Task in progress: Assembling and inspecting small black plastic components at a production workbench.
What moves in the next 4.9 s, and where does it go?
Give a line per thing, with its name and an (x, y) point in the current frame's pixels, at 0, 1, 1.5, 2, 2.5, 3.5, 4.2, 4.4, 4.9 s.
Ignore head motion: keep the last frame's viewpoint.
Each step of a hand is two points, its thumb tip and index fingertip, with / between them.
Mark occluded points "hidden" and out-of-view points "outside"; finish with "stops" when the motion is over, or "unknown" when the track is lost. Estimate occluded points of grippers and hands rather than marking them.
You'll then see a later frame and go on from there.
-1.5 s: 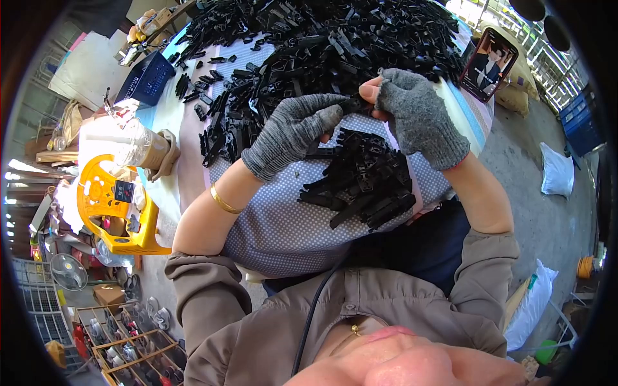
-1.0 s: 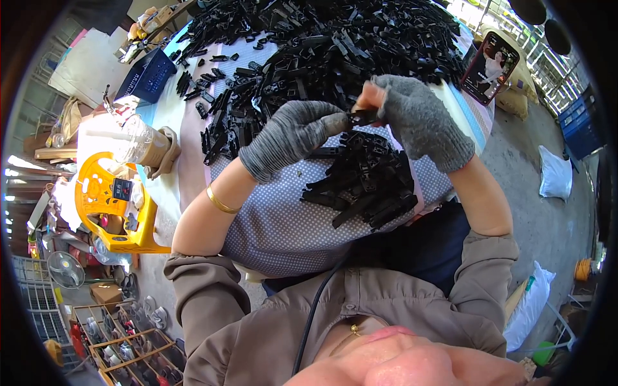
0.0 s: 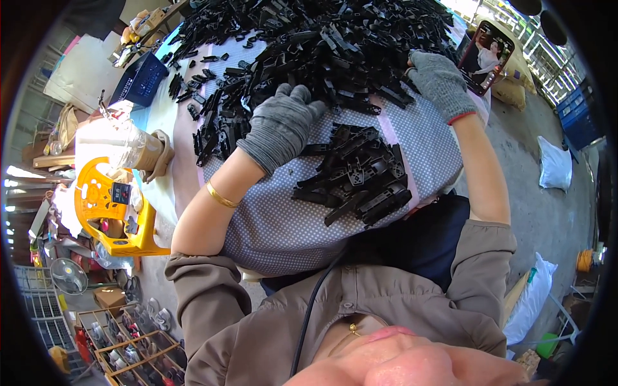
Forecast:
long black plastic piece: hidden (337, 101) (339, 102) (357, 126) (365, 142) hidden hidden hidden hidden
small black plastic clip: hidden hidden hidden hidden hidden hidden (368, 97) (365, 106) (363, 109)
left hand: (302, 121)/(318, 105) (324, 105)/(334, 94) (330, 111)/(334, 104) (346, 131)/(349, 123) (353, 158)/(361, 137) (354, 104)/(367, 92) (344, 113)/(352, 106) (347, 116)/(351, 110) (347, 117)/(348, 112)
right hand: (409, 70)/(415, 63) (359, 76)/(356, 81) (356, 88)/(353, 93) (362, 75)/(345, 99) (351, 92)/(339, 93) (401, 72)/(395, 72) (376, 88)/(373, 97) (368, 98)/(371, 105) (368, 101)/(369, 115)

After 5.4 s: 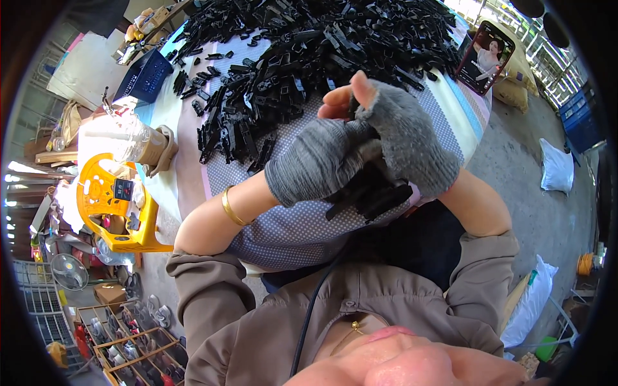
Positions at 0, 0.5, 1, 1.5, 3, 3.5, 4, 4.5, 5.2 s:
long black plastic piece: hidden hidden (348, 104) (330, 111) (345, 115) (349, 119) hidden hidden hidden
left hand: (376, 151)/(380, 137) (353, 132)/(358, 113) (328, 101)/(339, 92) (327, 127)/(329, 105) (344, 121)/(348, 117) (343, 122)/(346, 118) (369, 160)/(378, 141) (375, 117)/(376, 109) (388, 90)/(388, 70)
right hand: (356, 74)/(329, 109) (365, 86)/(364, 75) (379, 88)/(386, 80) (390, 114)/(385, 99) (367, 112)/(366, 107) (364, 113)/(362, 109) (368, 83)/(323, 109) (430, 73)/(436, 69) (433, 84)/(432, 76)

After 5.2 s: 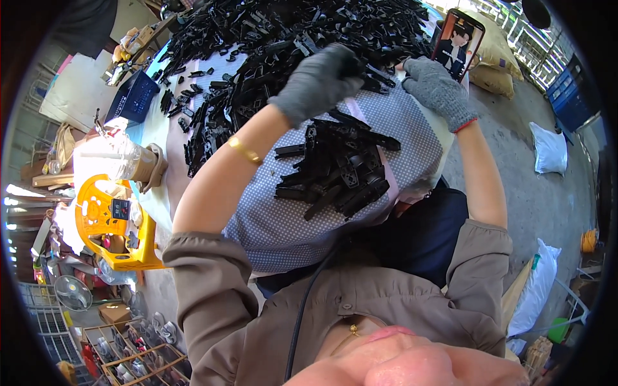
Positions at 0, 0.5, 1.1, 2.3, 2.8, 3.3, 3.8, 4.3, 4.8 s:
long black plastic piece: (351, 68) (304, 85) (330, 107) hidden hidden hidden hidden hidden hidden
small black plastic clip: hidden (365, 83) (354, 93) hidden hidden hidden hidden hidden hidden
long black plastic piece: hidden hidden hidden hidden hidden hidden (298, 109) (324, 104) (327, 111)
left hand: (359, 90)/(357, 71) (306, 89)/(301, 70) (324, 123)/(326, 120) (346, 160)/(356, 146) (328, 121)/(332, 113) (312, 89)/(314, 73) (289, 129)/(288, 118) (314, 113)/(320, 106) (321, 121)/(323, 114)
right hand: (406, 79)/(406, 72) (372, 96)/(365, 82) (353, 82)/(348, 84) (322, 102)/(307, 116) (409, 64)/(412, 59) (397, 67)/(397, 56) (386, 69)/(389, 58) (345, 88)/(337, 90) (339, 99)/(332, 99)

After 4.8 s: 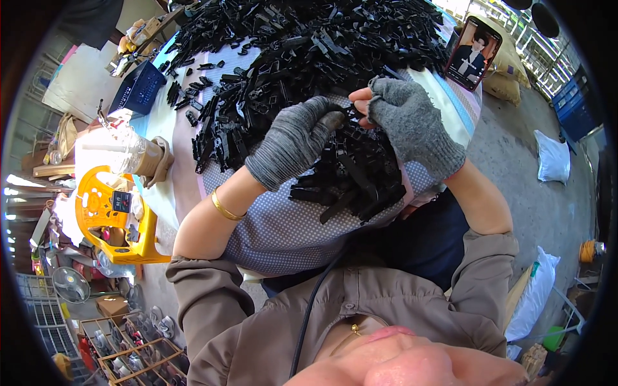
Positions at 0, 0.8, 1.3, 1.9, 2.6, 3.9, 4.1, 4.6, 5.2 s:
long black plastic piece: (346, 112) (369, 199) hidden hidden hidden hidden hidden hidden hidden
long black plastic piece: hidden hidden hidden (311, 96) (341, 94) (376, 158) hidden hidden hidden
left hand: (339, 122)/(341, 115) (363, 156)/(367, 132) (323, 98)/(303, 93) (318, 97)/(315, 62) (334, 97)/(339, 96) (366, 158)/(366, 141) (364, 145)/(363, 133) (370, 86)/(372, 73) (345, 106)/(341, 82)
right hand: (360, 101)/(352, 100) (420, 58)/(422, 55) (416, 66)/(421, 56) (419, 96)/(417, 85) (379, 87)/(369, 89) (394, 68)/(380, 76) (425, 67)/(425, 63) (402, 72)/(402, 65) (385, 98)/(373, 80)

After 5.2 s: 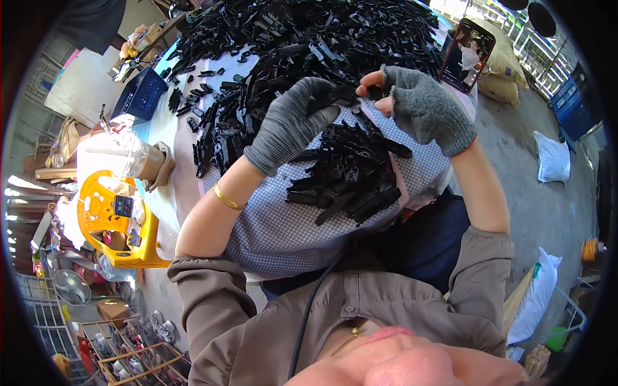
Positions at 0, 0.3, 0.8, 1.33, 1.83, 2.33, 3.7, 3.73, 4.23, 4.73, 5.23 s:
long black plastic piece: (338, 96) (342, 103) (348, 114) (370, 144) hidden hidden hidden hidden hidden hidden hidden
small black plastic clip: (375, 93) (364, 98) (359, 112) hidden hidden hidden hidden hidden hidden hidden hidden
long black plastic piece: hidden hidden hidden hidden hidden (316, 89) (345, 112) (344, 112) (351, 114) hidden hidden
left hand: (338, 111)/(334, 88) (338, 118)/(342, 108) (343, 121)/(345, 117) (366, 159)/(368, 143) (341, 106)/(345, 96) (327, 97)/(318, 79) (343, 120)/(348, 110) (343, 120)/(348, 108) (346, 119)/(348, 116) (364, 143)/(363, 133) (372, 134)/(368, 126)
right hand: (376, 102)/(366, 85) (367, 91)/(359, 90) (363, 103)/(357, 103) (349, 93)/(331, 118) (393, 68)/(400, 61) (402, 81)/(408, 75) (364, 90)/(353, 94) (363, 92)/(352, 96) (360, 103)/(352, 102) (353, 74)/(325, 111) (391, 80)/(387, 78)

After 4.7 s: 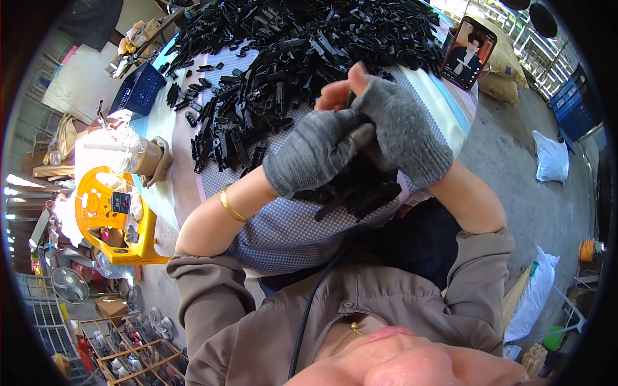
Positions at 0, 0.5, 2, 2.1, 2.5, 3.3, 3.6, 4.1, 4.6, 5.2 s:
long black plastic piece: hidden hidden (367, 89) (365, 89) (385, 100) hidden hidden hidden hidden hidden
left hand: (366, 138)/(365, 128) (375, 129)/(369, 121) (366, 98)/(368, 92) (366, 98)/(366, 92) (380, 110)/(379, 106) (364, 93)/(361, 89) (350, 106)/(352, 102) (343, 91)/(349, 87) (342, 92)/(349, 88) (360, 102)/(366, 94)
right hand: (357, 68)/(328, 105) (393, 76)/(389, 74) (390, 76)/(384, 77) (390, 78)/(383, 77) (390, 66)/(373, 79) (411, 75)/(420, 69) (366, 96)/(366, 85) (387, 82)/(387, 76) (412, 96)/(417, 87) (397, 79)/(382, 77)

